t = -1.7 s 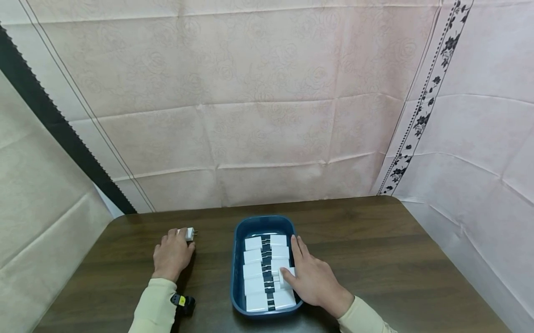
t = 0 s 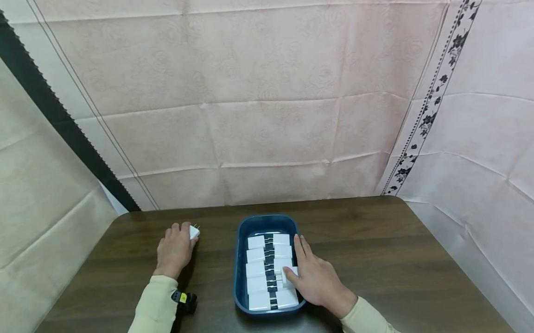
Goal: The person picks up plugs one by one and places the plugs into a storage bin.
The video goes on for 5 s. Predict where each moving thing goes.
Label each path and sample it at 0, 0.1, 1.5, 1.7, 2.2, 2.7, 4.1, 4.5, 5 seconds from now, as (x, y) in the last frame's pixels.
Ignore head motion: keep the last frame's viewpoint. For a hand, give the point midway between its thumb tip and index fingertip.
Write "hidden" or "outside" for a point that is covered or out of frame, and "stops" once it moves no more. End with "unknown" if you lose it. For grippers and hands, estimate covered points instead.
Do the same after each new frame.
white plug adapter: (194, 232) (194, 232) (203, 229) (205, 228) (212, 228) (218, 231) (244, 245) (252, 251) (255, 256)
left hand: (190, 232) (191, 232) (202, 227) (205, 227) (213, 227) (220, 228) (248, 244) (255, 252) (258, 257)

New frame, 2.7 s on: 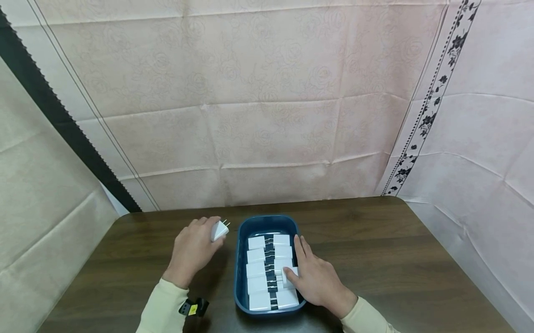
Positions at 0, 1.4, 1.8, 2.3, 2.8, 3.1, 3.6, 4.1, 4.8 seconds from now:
white plug adapter: (219, 231) (244, 245) (252, 251) (255, 257) stops
left hand: (220, 228) (248, 245) (255, 252) (258, 257) (256, 260) (255, 261) (255, 261) (256, 261) (261, 258)

